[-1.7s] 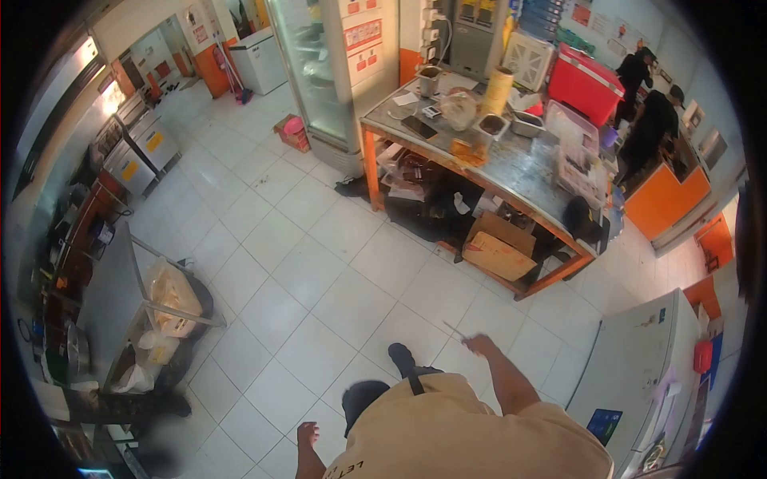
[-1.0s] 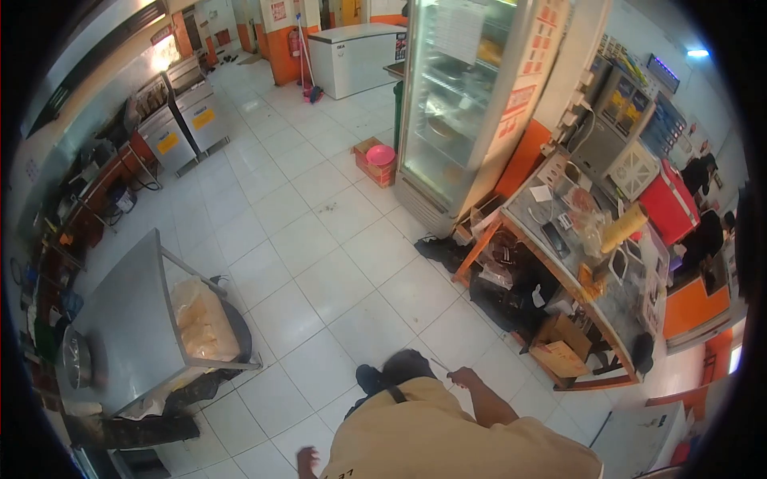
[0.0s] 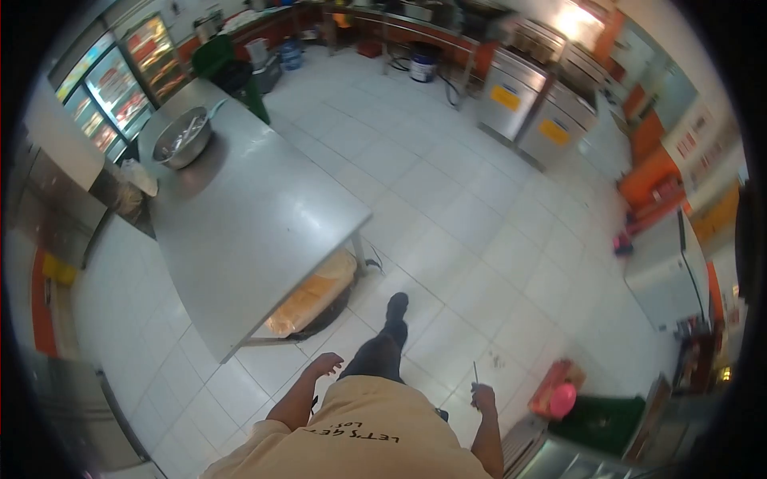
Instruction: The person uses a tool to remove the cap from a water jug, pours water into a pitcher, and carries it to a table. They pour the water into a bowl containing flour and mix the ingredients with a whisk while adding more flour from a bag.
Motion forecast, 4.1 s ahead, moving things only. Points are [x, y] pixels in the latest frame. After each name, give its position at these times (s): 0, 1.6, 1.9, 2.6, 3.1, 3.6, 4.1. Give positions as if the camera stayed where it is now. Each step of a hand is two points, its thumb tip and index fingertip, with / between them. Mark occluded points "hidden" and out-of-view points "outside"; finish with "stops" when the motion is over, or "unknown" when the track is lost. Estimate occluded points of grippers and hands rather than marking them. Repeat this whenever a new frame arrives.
screwdriver with black and green handle: [476, 380] [405, 90] [404, 94] [366, 49] [299, 21] [289, 25] [284, 20]
left hand: [341, 359]/[342, 361] [365, 199]/[367, 203] [300, 97]/[301, 99] [310, 67]/[309, 72] [298, 19]/[298, 22] [289, 24]/[290, 26] [284, 20]/[285, 21]
right hand: [473, 386]/[471, 394] [402, 89]/[404, 94] [402, 93]/[402, 98] [364, 47]/[365, 50] [299, 20]/[298, 23] [331, 45]/[335, 47] [301, 23]/[301, 26]

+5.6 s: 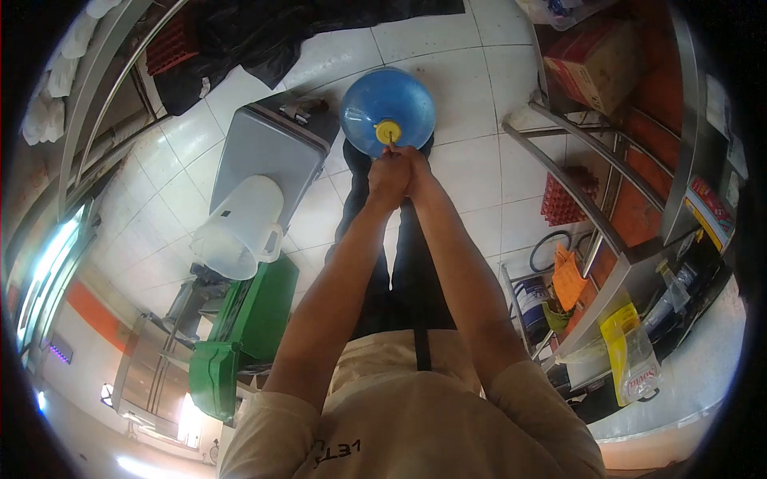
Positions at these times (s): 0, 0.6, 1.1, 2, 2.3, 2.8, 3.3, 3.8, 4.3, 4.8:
screwdriver with black and green handle: [391, 151] [387, 155] [378, 159] [376, 118] [350, 143] [291, 272] [336, 365] [384, 391] [399, 404] [458, 392]
yellow jug cap: [387, 132] [387, 132] [387, 132] [401, 104] [369, 125] [292, 254] [358, 387] [369, 410] [374, 389] [376, 380]
left hand: [395, 156]/[393, 166] [383, 179]/[384, 178] [374, 167]/[373, 171] [380, 118]/[373, 123] [353, 143]/[344, 154] [302, 276]/[301, 287] [345, 374]/[336, 368] [394, 401]/[396, 388] [398, 407]/[408, 399] [455, 391]/[460, 391]
right hand: [394, 143]/[388, 146] [386, 151]/[379, 162] [403, 187]/[407, 185] [425, 215]/[429, 211] [428, 206]/[432, 201] unknown

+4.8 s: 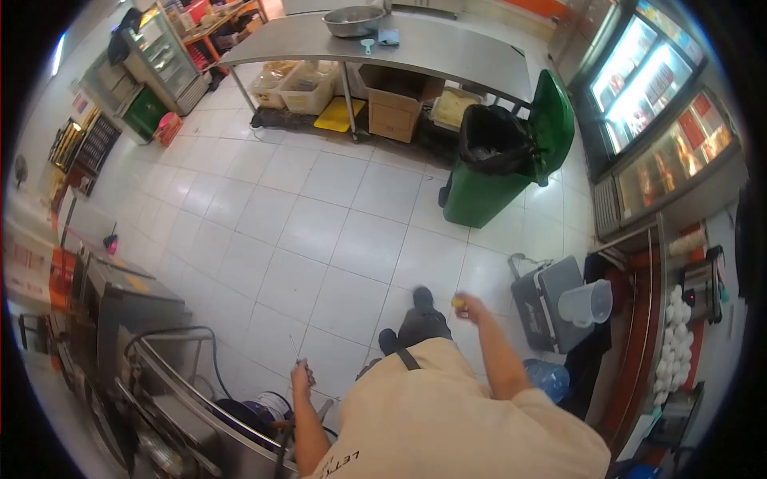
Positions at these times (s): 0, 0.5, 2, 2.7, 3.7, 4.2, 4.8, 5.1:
screwdriver with black and green handle: [300, 364] [306, 353] [199, 160] hidden hidden hidden [152, 4] hidden
yellow jug cap: [458, 303] [474, 131] hidden hidden hidden hidden hidden hidden
left hand: [305, 359]/[305, 368] [309, 358]/[305, 364] [200, 161]/[201, 166] [201, 189]/[203, 193] [185, 75]/[187, 80] [187, 47]/[189, 50] [154, 3]/[151, 2] [150, 5]/[147, 6]
right hand: [457, 295]/[455, 299] [472, 167]/[477, 168] [281, 149]/[285, 154] [219, 80]/[220, 81] [233, 79]/[237, 82] [238, 46]/[239, 48] [230, 50]/[231, 52] [225, 47]/[226, 48]

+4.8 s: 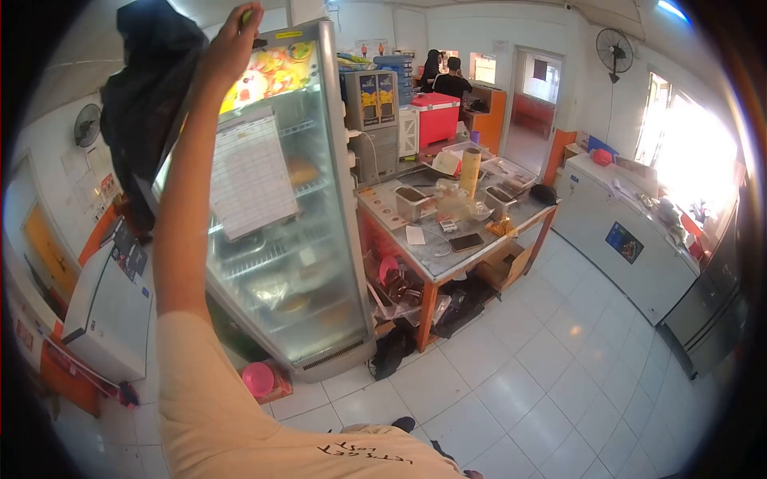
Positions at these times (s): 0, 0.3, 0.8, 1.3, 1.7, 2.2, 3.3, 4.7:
left hand: [258, 12]/[257, 4] [289, 22]/[278, 18] [272, 21]/[272, 21] [343, 381]/[333, 378] outside outside outside unknown
right hand: [463, 469]/[462, 471] [463, 445]/[461, 446] [444, 430]/[443, 432] [464, 435]/[462, 437] [518, 466]/[517, 468] [444, 420]/[430, 424] outside unknown

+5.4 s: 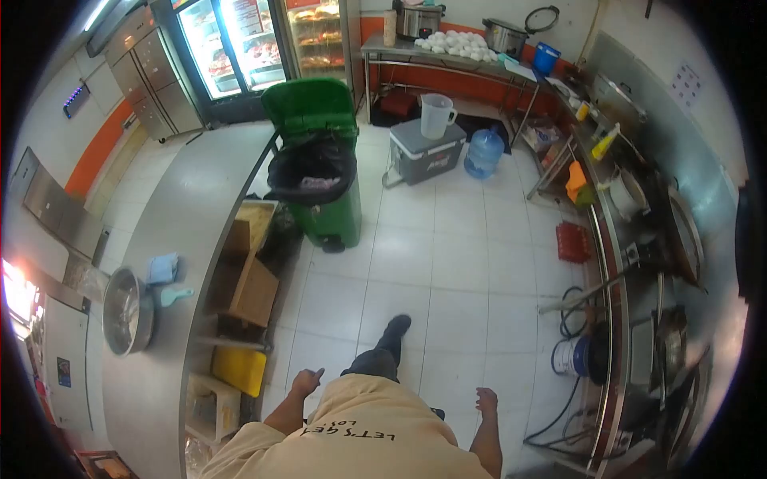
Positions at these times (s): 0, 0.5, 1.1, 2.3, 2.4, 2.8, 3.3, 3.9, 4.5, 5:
large blue water jug: [483, 153] [483, 153] [483, 153] [483, 153] [483, 153] [485, 153] [482, 154] [467, 178] [463, 183] [463, 185]
translucent plastic measuring pitcher: [436, 116] [436, 116] [436, 116] [436, 116] [437, 108] [458, 121] [458, 183] [443, 201] [435, 208] [436, 211]
left hand: [322, 371]/[319, 384] [388, 230]/[385, 236] [461, 153]/[462, 165] [442, 114]/[445, 122] [447, 109]/[451, 114] [467, 124]/[472, 126] [471, 185]/[476, 188] [459, 199]/[463, 204] [454, 205]/[458, 210] [455, 206]/[459, 211]
right hand: [479, 391]/[477, 389] [482, 334]/[480, 335] [549, 216]/[545, 217] [542, 169]/[541, 172] [538, 159]/[537, 163] [498, 129]/[487, 124] [491, 136]/[481, 136] [460, 182]/[454, 182] [450, 191]/[446, 190] [450, 196]/[446, 194]

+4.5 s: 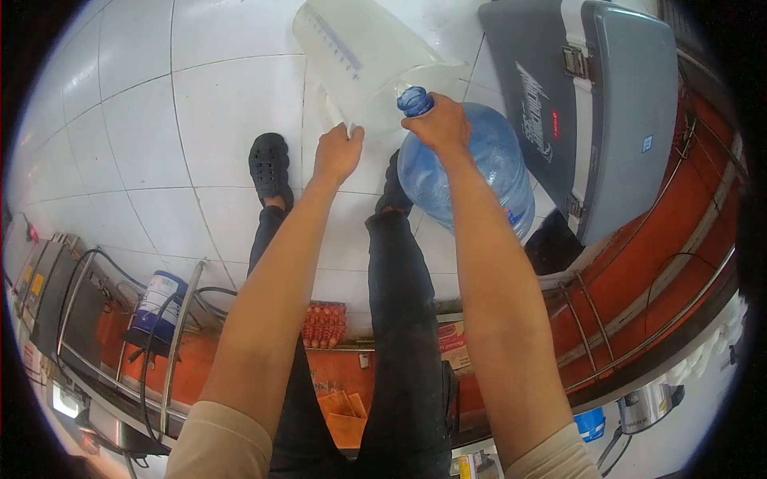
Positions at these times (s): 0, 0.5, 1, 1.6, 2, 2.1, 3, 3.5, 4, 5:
large blue water jug: [467, 169] [462, 168] [462, 169] [463, 172] [462, 173] [462, 174] [466, 179] [468, 187] [471, 192] [512, 272]
translucent plastic measuring pitcher: [369, 62] [356, 63] [357, 62] [354, 67] [354, 70] [354, 71] [356, 78] [360, 87] [369, 92] [489, 242]
left hand: [360, 129]/[350, 136] [353, 131]/[343, 142] [351, 133]/[339, 142] [350, 136]/[341, 147] [351, 141]/[339, 147] [350, 142]/[339, 147] [353, 145]/[344, 151] [356, 155]/[343, 160] [369, 159]/[353, 167] [463, 291]/[445, 294]
right hand: [413, 123]/[426, 110] [399, 121]/[413, 107] [397, 124]/[410, 112] [396, 130]/[410, 112] [394, 134]/[408, 115] [394, 135]/[408, 116] [399, 144]/[413, 121] [407, 152]/[419, 135] [414, 159]/[426, 142] [516, 304]/[535, 297]

